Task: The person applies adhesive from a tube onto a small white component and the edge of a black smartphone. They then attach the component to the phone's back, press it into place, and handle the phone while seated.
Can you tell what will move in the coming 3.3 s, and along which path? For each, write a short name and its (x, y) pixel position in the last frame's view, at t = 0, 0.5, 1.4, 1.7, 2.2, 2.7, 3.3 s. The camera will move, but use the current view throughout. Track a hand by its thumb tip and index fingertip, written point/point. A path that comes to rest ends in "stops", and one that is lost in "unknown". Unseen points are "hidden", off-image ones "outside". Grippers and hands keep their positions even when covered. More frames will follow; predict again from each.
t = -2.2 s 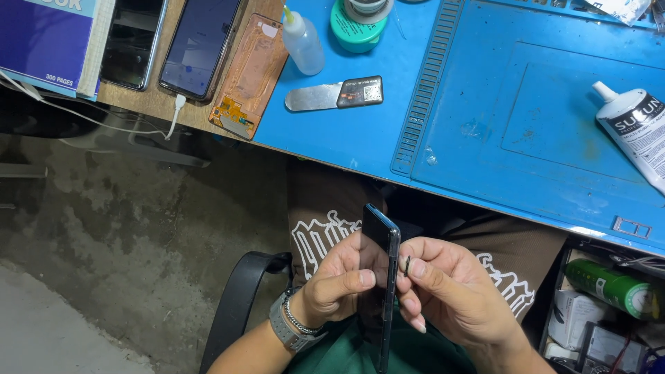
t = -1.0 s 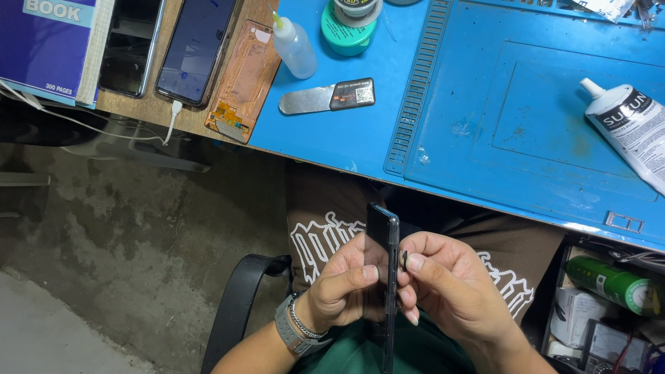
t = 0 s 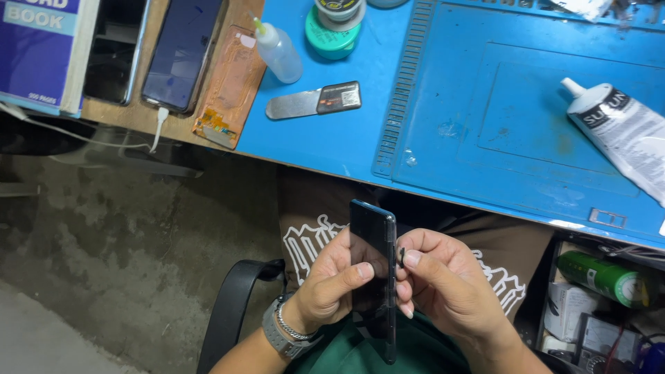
black smartphone: (374, 278) (439, 144) (446, 129) (460, 128) (451, 127) stops
white and black SUXUN glue tube: (621, 135) (621, 135) (617, 142) (632, 159) outside outside outside
small white tube cap: (572, 87) (572, 87) (566, 87) (559, 121) (652, 161) (577, 121) (540, 101)
tiny black side button strip: (401, 257) (549, 176) (536, 141) stops
left hand: (371, 267)/(387, 243) (442, 148)/(430, 105) (456, 123)/(437, 78) (479, 137)/(464, 79) (660, 180)/outside outside (551, 84)/(550, 90)
right hand: (404, 252)/(399, 264) (553, 178)/(548, 182) (611, 145)/(652, 98) (641, 175)/(643, 150) outside outside outside

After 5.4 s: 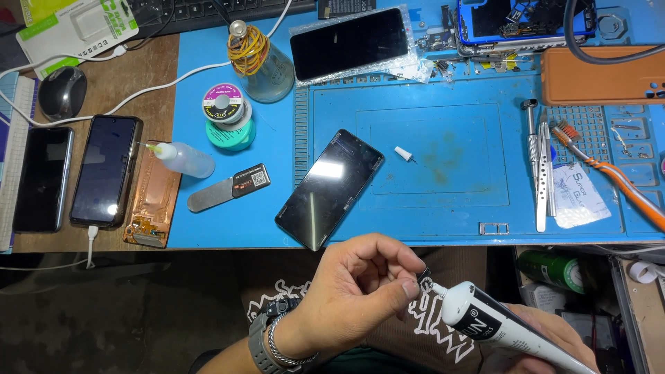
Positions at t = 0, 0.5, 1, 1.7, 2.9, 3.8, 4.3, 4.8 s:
white and black SUXUN glue tube: (514, 335) (509, 328) (506, 331) (504, 331) (502, 333) (569, 281) (540, 220) (553, 251)
tiny black side button strip: (424, 276) (420, 271) (420, 271) (420, 273) (419, 274) (418, 184) (408, 143) (425, 143)
left hand: (418, 284)/(419, 269) (416, 280)/(418, 267) (413, 279)/(417, 266) (415, 281)/(418, 267) (415, 282)/(418, 268) (409, 189)/(416, 176) (397, 153)/(407, 131) (411, 150)/(429, 139)
right hand: (516, 326)/(496, 316) (553, 348)/(544, 346) (535, 356)/(571, 352) (517, 320)/(496, 303) (519, 332)/(500, 303) (580, 277)/(569, 260) (547, 217)/(544, 198) (563, 249)/(562, 225)

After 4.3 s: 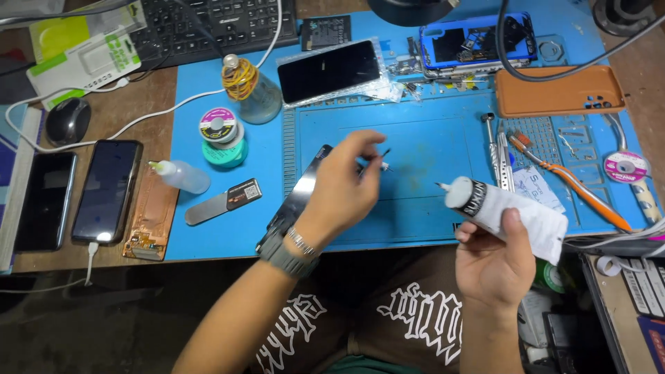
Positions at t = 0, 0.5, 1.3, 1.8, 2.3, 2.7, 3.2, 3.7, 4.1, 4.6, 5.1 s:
white and black SUXUN glue tube: (506, 216) (521, 244) (521, 248) (519, 248) (518, 244) (516, 248) (509, 253) (511, 246) (513, 246) (505, 230) (505, 217)
small white tube cap: (383, 166) hidden hidden (402, 209) (407, 218) (409, 230) (403, 230) stops
tiny black side button strip: (386, 153) (402, 154) hidden hidden hidden hidden hidden hidden hidden hidden hidden
left hand: (377, 162)/(384, 142) (391, 161)/(406, 151) (394, 192)/(413, 184) (394, 221)/(418, 226) (402, 234)/(418, 236) (406, 250)/(414, 252) (392, 253)/(404, 255) (396, 249)/(402, 254) stops
right hand: (510, 212)/(508, 197) (528, 241)/(526, 221) (529, 246)/(528, 227) (528, 245)/(527, 226) (520, 239)/(523, 222) (509, 237)/(511, 231) (499, 240)/(513, 227) (496, 232)/(537, 212) (498, 232)/(539, 212) (491, 221)/(522, 195) (490, 210)/(502, 204)

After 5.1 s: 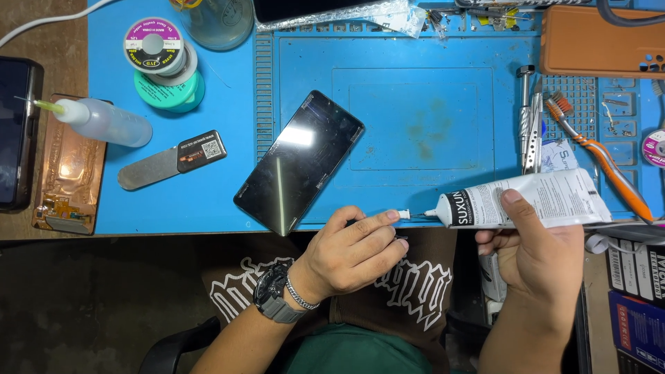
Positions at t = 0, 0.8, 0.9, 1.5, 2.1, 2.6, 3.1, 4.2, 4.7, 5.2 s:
white and black SUXUN glue tube: (522, 202) (529, 210) (529, 211) (527, 209) (529, 210) (536, 211) (522, 196) (526, 209) (513, 213) (506, 217)
small white tube cap: (403, 214) (397, 212) (398, 213) (398, 212) (398, 212) (400, 214) (389, 219) (396, 215) stops
left hand: (396, 236)/(401, 247) (396, 236)/(398, 244) (395, 236)/(398, 244) (395, 235)/(398, 243) (394, 235)/(398, 245) (395, 242)/(397, 246) (385, 240)/(389, 246) (392, 240)/(394, 247) (396, 237)/(398, 246) (380, 245)/(398, 243)
right hand: (508, 193)/(517, 184) (517, 200)/(538, 180) (518, 200)/(538, 180) (515, 199)/(535, 181) (516, 199)/(542, 180) (521, 199)/(541, 183) (529, 187)/(520, 185) (514, 200)/(540, 178) (499, 205)/(528, 174) (480, 212)/(481, 193)

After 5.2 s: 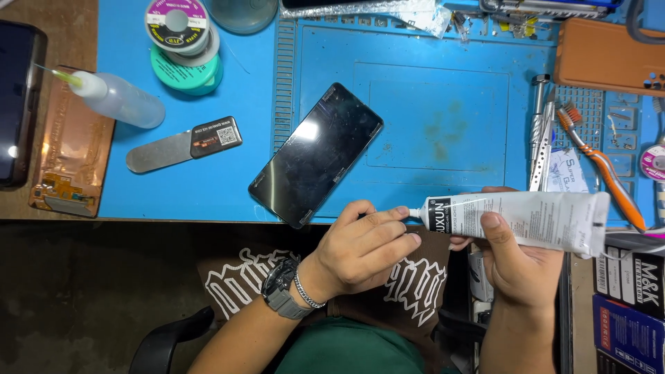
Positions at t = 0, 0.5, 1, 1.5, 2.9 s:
white and black SUXUN glue tube: (514, 219) (518, 301) (522, 343) (503, 285) (507, 139)
small white tube cap: (412, 213) (404, 260) (409, 286) (408, 290) (460, 207)
tiny black side button strip: hidden (400, 225) (406, 262) hidden (384, 234)
left hand: (397, 242)/(414, 240) (396, 237)/(392, 217) (397, 273)/(397, 254) (390, 298)/(406, 295) (374, 244)/(377, 231)
right hand: (489, 213)/(490, 196) (497, 300)/(519, 276) outside/(519, 312) (498, 283)/(512, 252) (473, 184)/(469, 176)

